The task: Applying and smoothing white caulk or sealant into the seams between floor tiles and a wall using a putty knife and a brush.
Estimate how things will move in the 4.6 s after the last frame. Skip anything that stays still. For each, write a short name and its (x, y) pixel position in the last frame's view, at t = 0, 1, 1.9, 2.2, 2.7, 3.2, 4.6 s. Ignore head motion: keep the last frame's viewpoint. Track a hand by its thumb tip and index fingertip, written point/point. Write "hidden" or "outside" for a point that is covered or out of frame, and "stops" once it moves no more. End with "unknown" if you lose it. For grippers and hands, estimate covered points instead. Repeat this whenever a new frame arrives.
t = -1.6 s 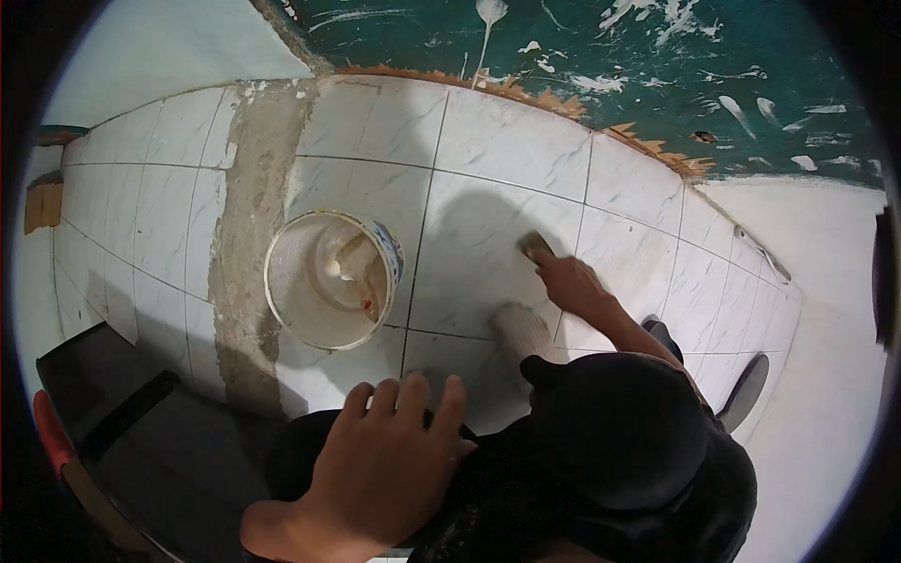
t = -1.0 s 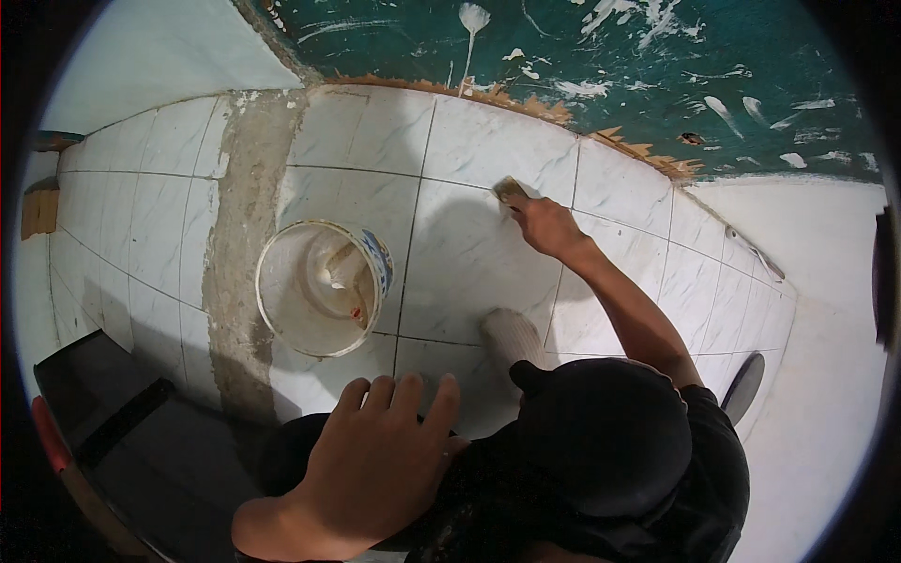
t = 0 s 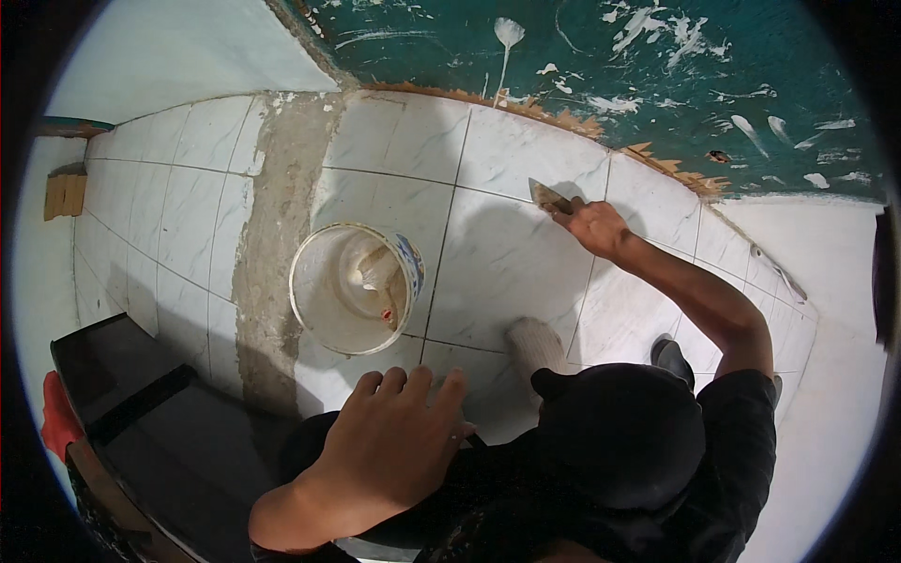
metal putty knife: (553, 201) (587, 292) (407, 190) (396, 184) (387, 182) (501, 117) hidden
white plastic bucket with blue label: (356, 287) (452, 259) (551, 273) stops
left hand: (461, 433)/(452, 379) (343, 244)/(394, 240) (426, 367)/(419, 359) (432, 370)/(421, 360) (434, 374)/(422, 362) (429, 370)/(417, 361) (468, 393)/(463, 370)
right hand: (567, 223)/(551, 213) (590, 311)/(585, 282) (429, 203)/(418, 192) (414, 188)/(402, 179) (398, 189)/(394, 181) (515, 139)/(511, 117) (636, 168)/(644, 161)

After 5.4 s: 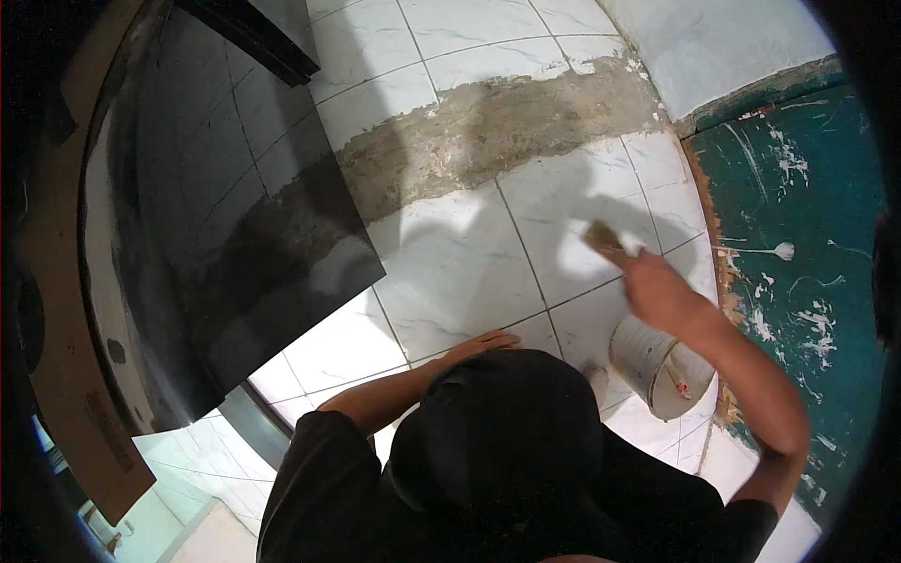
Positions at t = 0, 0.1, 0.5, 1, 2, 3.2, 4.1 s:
metal putty knife: (610, 246) (510, 233) (471, 219) (467, 212) (472, 217) stops
right hand: (635, 285)/(611, 253) (529, 266)/(511, 245) (466, 245)/(468, 236) (460, 232)/(464, 232) (463, 234)/(466, 238) (468, 233)/(470, 235) (470, 239)/(470, 238)

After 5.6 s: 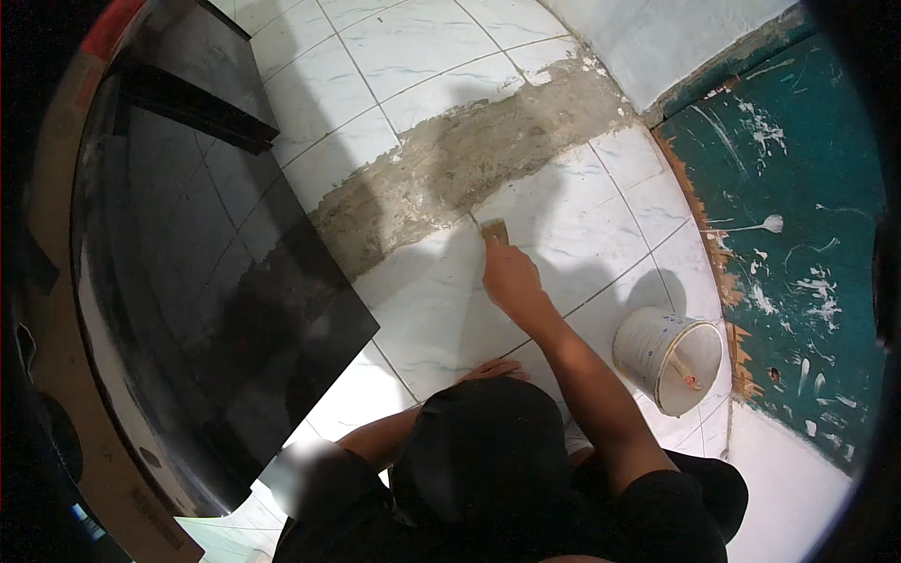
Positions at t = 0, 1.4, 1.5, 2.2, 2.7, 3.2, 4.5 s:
metal putty knife: (496, 235) (642, 217) (694, 236) hidden hidden (645, 212) (410, 17)
white plastic bucket with blue label: (667, 359) (667, 359) (667, 359) (654, 352) (605, 303) (576, 156) (294, 41)
right hand: (494, 259)/(493, 250) (654, 245)/(642, 201) (706, 271)/(705, 230) (680, 354)/(666, 353) (635, 296)/(629, 291) (634, 176)/(615, 185) (433, 19)/(417, 22)

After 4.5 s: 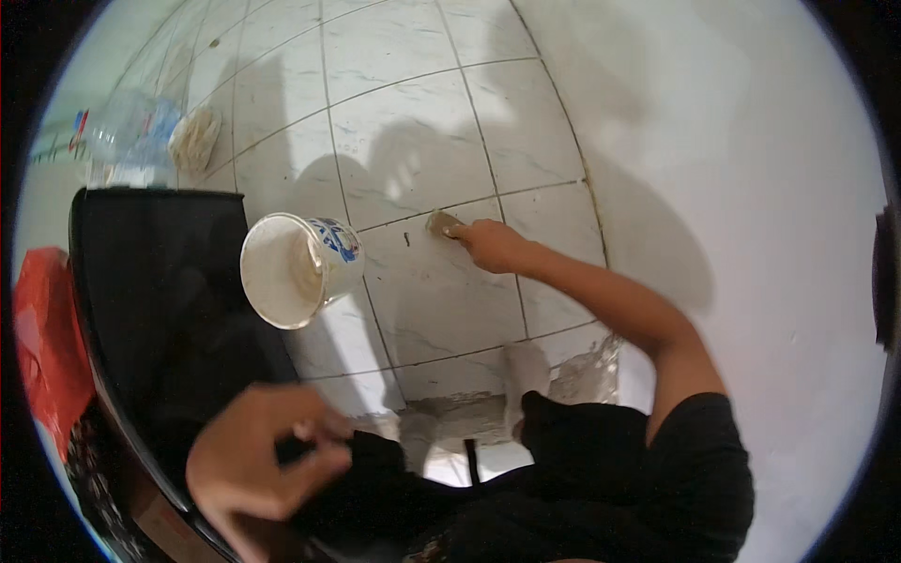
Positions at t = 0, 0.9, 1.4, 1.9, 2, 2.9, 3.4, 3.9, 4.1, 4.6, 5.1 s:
metal putty knife: (448, 225) (501, 247) (559, 272) (554, 259) (552, 258) (560, 232) (559, 219) (562, 208) (567, 208) (553, 211) (554, 212)
left hand: (352, 450)/(350, 425) (431, 468)/(414, 432) (411, 426)/(413, 380) (424, 409)/(426, 354) (425, 411)/(428, 357) (417, 423)/(422, 363) (419, 419)/(424, 359) unknown
right hand: (474, 249)/(455, 231) (523, 272)/(502, 252) (559, 298)/(556, 276) (557, 292)/(549, 266) (558, 290)/(550, 264) (562, 253)/(558, 237) (561, 247)/(556, 234) (564, 234)/(560, 224) (566, 233)/(561, 222) (559, 230)/(554, 218) (561, 227)/(556, 214)

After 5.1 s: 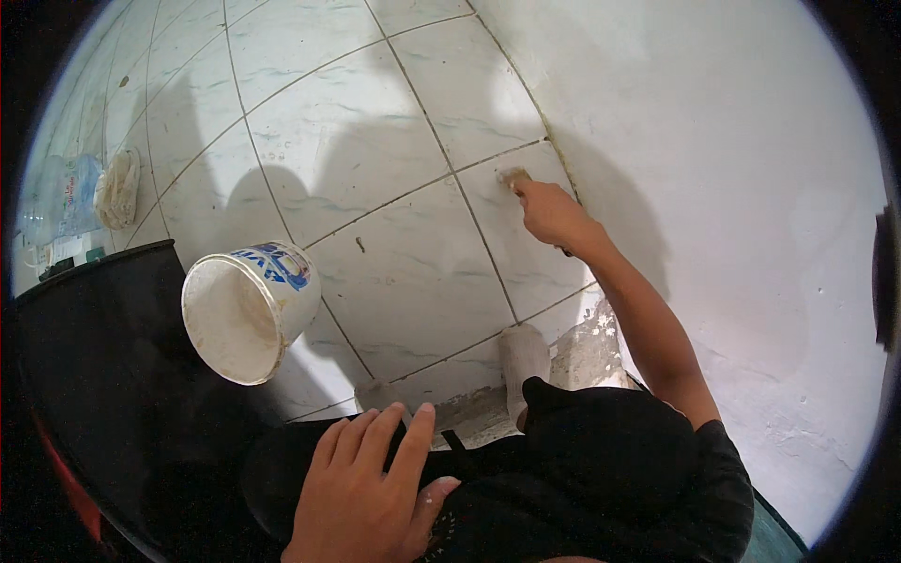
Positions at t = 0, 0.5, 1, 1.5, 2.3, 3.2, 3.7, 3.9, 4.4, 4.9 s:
metal putty knife: (517, 182) (511, 182) (508, 177) (509, 178) (514, 186) (544, 156) (543, 159) (546, 157) (545, 155) (538, 155)
right hand: (527, 196)/(518, 183) (528, 201)/(517, 190) (524, 202)/(512, 187) (528, 203)/(515, 187) (527, 197)/(520, 185) (551, 175)/(545, 164) (551, 174)/(547, 164) (554, 169)/(549, 158) (549, 175)/(547, 164) (543, 176)/(541, 163)

